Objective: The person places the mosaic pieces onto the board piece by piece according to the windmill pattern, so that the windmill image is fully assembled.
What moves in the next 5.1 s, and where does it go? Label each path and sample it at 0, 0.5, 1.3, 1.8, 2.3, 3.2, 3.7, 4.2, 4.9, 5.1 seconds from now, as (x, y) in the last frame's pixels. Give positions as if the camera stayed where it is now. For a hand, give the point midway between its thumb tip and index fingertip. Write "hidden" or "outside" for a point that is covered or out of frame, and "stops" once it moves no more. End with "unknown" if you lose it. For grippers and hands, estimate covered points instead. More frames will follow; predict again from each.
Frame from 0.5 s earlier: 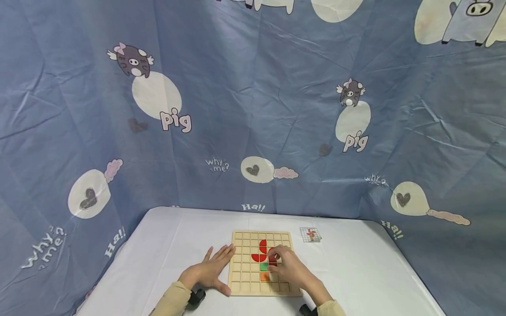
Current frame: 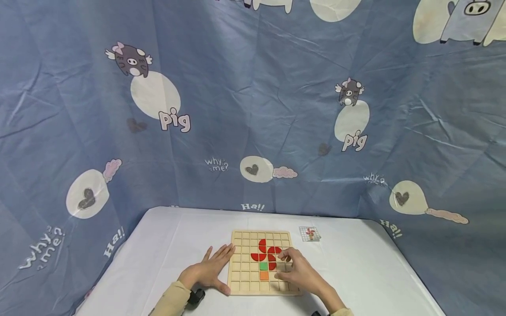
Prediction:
green square tile: (315, 287) (315, 287) (315, 287) (314, 287) (313, 285) (307, 276) (289, 270) (273, 274) (267, 286) (267, 286)
right hand: (272, 266) (293, 269) (305, 277) (306, 285) (307, 286) (300, 277) (282, 271) (266, 276) (259, 287) (260, 287)

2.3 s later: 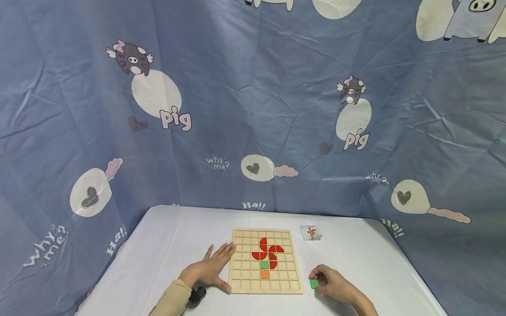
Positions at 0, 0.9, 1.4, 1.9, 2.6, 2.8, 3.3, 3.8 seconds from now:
green square tile: (314, 284) (308, 275) (290, 269) (274, 273) (268, 285) stops
right hand: (308, 285) (301, 276) (283, 270) (267, 275) (260, 286) stops

